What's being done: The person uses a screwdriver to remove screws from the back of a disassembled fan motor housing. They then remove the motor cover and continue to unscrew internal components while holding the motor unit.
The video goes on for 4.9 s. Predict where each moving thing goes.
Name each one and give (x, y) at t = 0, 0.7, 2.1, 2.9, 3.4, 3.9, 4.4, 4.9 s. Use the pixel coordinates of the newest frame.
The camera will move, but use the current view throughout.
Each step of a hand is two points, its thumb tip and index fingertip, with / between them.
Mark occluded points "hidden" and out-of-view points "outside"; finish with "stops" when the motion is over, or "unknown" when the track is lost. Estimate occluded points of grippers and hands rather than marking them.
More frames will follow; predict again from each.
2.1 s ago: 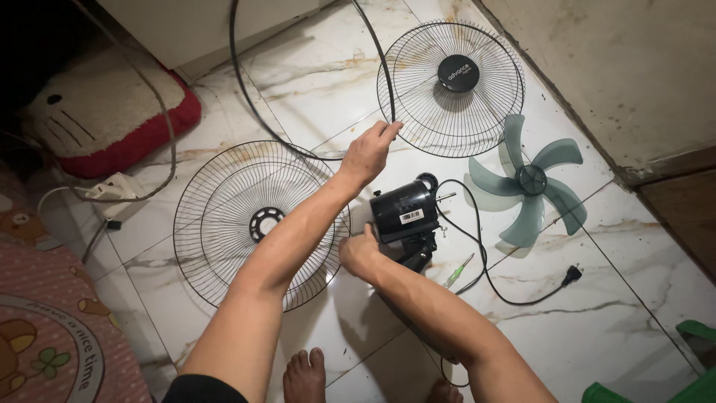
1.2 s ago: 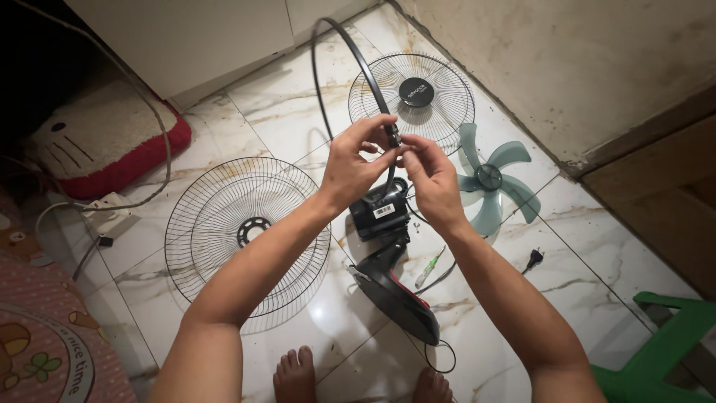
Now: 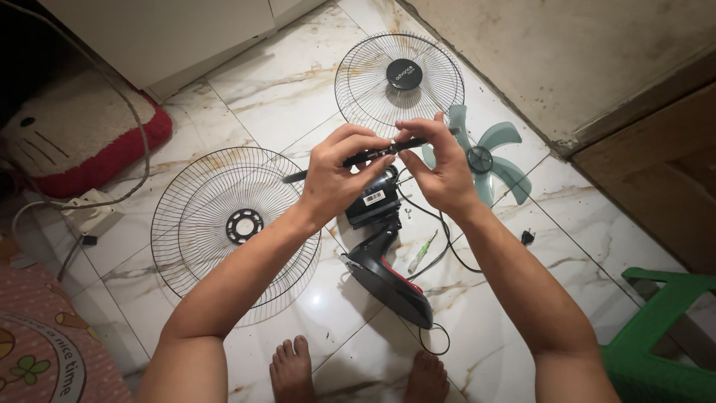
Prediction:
green-handled screwdriver: (422, 253) (426, 253) (439, 173) (428, 183) stops
left hand: (390, 159)/(388, 143) (364, 148)/(362, 135) (362, 182)/(371, 168) (376, 192)/(378, 177) (365, 188)/(367, 173) (361, 188)/(373, 174) (360, 188)/(362, 182) (359, 186)/(361, 178)
right hand: (401, 154)/(400, 125) (427, 253)/(440, 268) (450, 184)/(445, 173) (439, 194)/(432, 182) (445, 196)/(447, 182) (445, 191)/(438, 183) (449, 185)/(439, 200) (443, 194)/(440, 192)

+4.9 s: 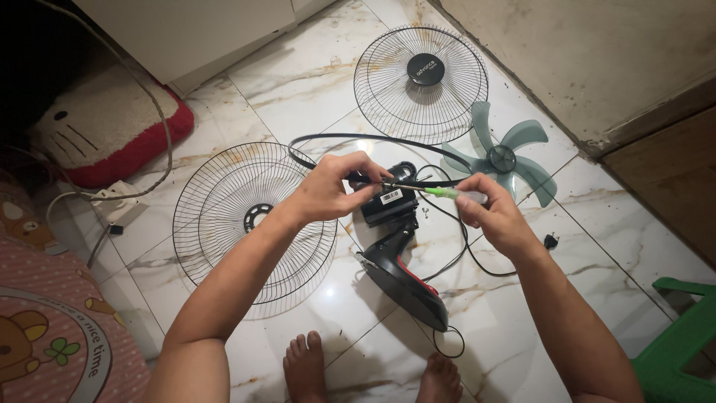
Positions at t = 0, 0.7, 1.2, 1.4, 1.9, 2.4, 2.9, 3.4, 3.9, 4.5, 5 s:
black plastic guard ring: (380, 159) (379, 160) (373, 162) (371, 162) stops
right hand: (461, 200)/(458, 196) (467, 195)/(465, 195) (453, 206)/(453, 192) (456, 203)/(451, 204) (457, 201)/(458, 208) (469, 183)/(462, 215) (465, 192)/(457, 192) (455, 199)/(452, 194) (459, 182)/(450, 199) (452, 199)/(451, 196) (454, 196)/(451, 204)

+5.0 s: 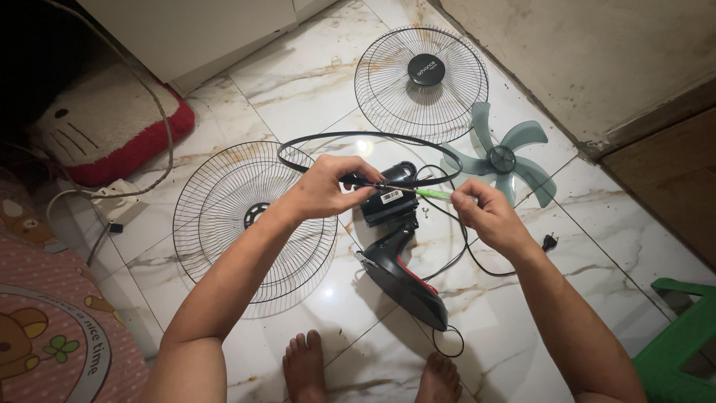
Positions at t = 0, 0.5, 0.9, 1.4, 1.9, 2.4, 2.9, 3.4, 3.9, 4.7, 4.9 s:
green-handled screwdriver: (435, 194) (434, 194) (434, 191) (434, 189) (437, 191) (435, 193) (434, 193) (433, 195) (433, 197) (445, 201) (453, 207)
right hand: (456, 196)/(453, 203) (455, 188)/(447, 205) (460, 180)/(454, 200) (466, 179)/(457, 190) (458, 195)/(458, 194) (460, 188)/(456, 194) (450, 196)/(444, 191) (452, 188)/(442, 196) (453, 188)/(451, 203) (463, 199)/(451, 205) (469, 207)/(456, 216)

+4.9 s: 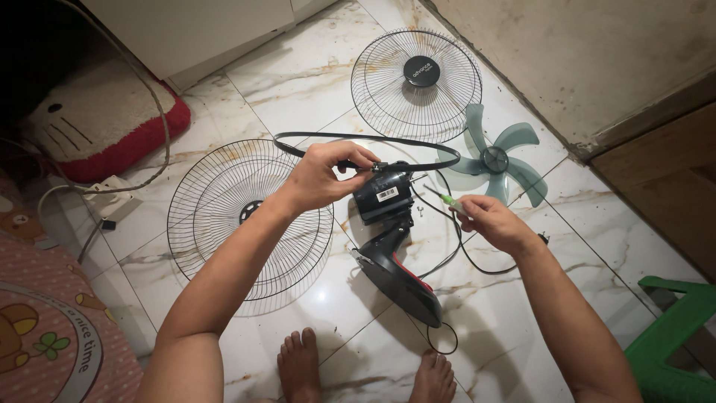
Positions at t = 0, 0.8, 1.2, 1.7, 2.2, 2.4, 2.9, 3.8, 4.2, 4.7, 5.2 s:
black plastic guard ring: (367, 151) (358, 144) (357, 145) (359, 140) (340, 126) (332, 133) (304, 107) (302, 92) stops
green-handled screwdriver: (450, 201) (466, 266) (468, 283) stops
left hand: (367, 178)/(366, 170) (364, 176)/(360, 169) (366, 177)/(364, 168) (364, 179)/(364, 170) (346, 157)/(336, 126) (317, 142)/(286, 111) (261, 127)/(238, 109) (285, 152)/(267, 156) (338, 157)/(334, 160) (382, 206)/(374, 181) (380, 209)/(375, 183)
right hand: (464, 202)/(451, 212) (470, 286)/(474, 282) (480, 292)/(488, 294) (445, 184)/(427, 204) (404, 187)/(400, 194) (388, 181)/(387, 192) (362, 160)/(354, 171) (425, 168)/(421, 165) (436, 200)/(431, 201) (403, 229)/(405, 247) (399, 236)/(396, 250)

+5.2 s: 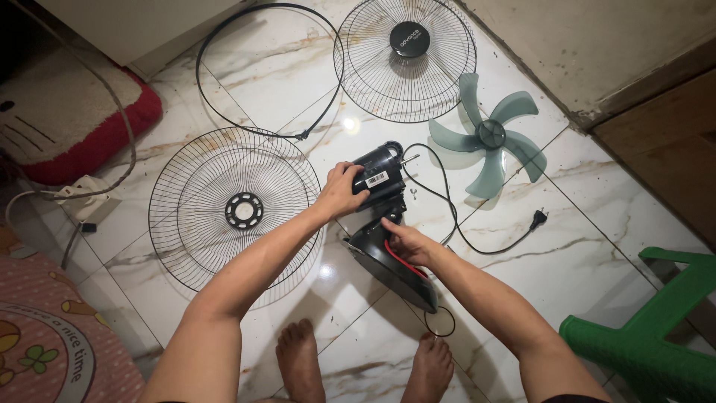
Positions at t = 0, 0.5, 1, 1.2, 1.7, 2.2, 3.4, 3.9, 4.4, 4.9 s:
black and red fan motor with base: (384, 227) (387, 225) (397, 212) (390, 219) (372, 222) (361, 220) (358, 228) (360, 221) stops
left hand: (366, 194)/(360, 167) (371, 195)/(352, 161) (375, 193)/(339, 158) (374, 196)/(360, 181) (374, 193)/(357, 184) (377, 203)/(368, 183) (377, 222)/(348, 168) (382, 216)/(349, 160) (382, 213)/(347, 162) (382, 213)/(344, 163)
right hand: (387, 221)/(385, 236) (379, 222)/(379, 224) (382, 218)/(399, 206) (372, 223)/(393, 210) (359, 229)/(384, 210) (379, 240)/(378, 217) (391, 215)/(430, 148) (377, 203)/(412, 133) (384, 205)/(409, 135) (386, 200)/(411, 131)

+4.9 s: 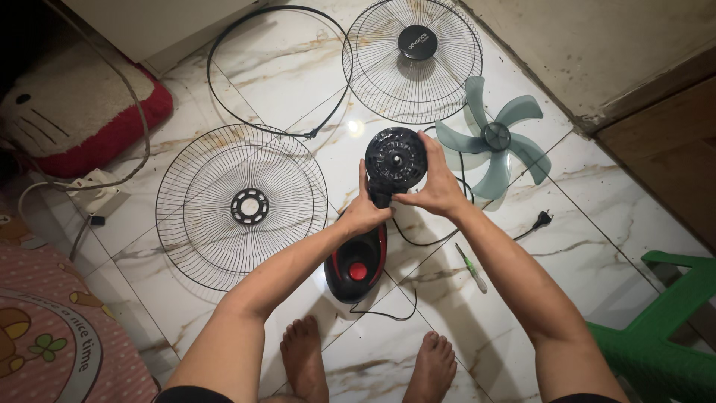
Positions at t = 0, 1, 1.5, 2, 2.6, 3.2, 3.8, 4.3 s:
left hand: (390, 212)/(353, 161) (391, 210)/(358, 158) (390, 196)/(360, 159) stops
right hand: (395, 198)/(422, 130) (397, 204)/(421, 134) (397, 203)/(422, 134) (395, 205)/(417, 136) (396, 208)/(417, 137) (401, 209)/(424, 139) (438, 202)/(440, 199) (417, 199)/(426, 198)

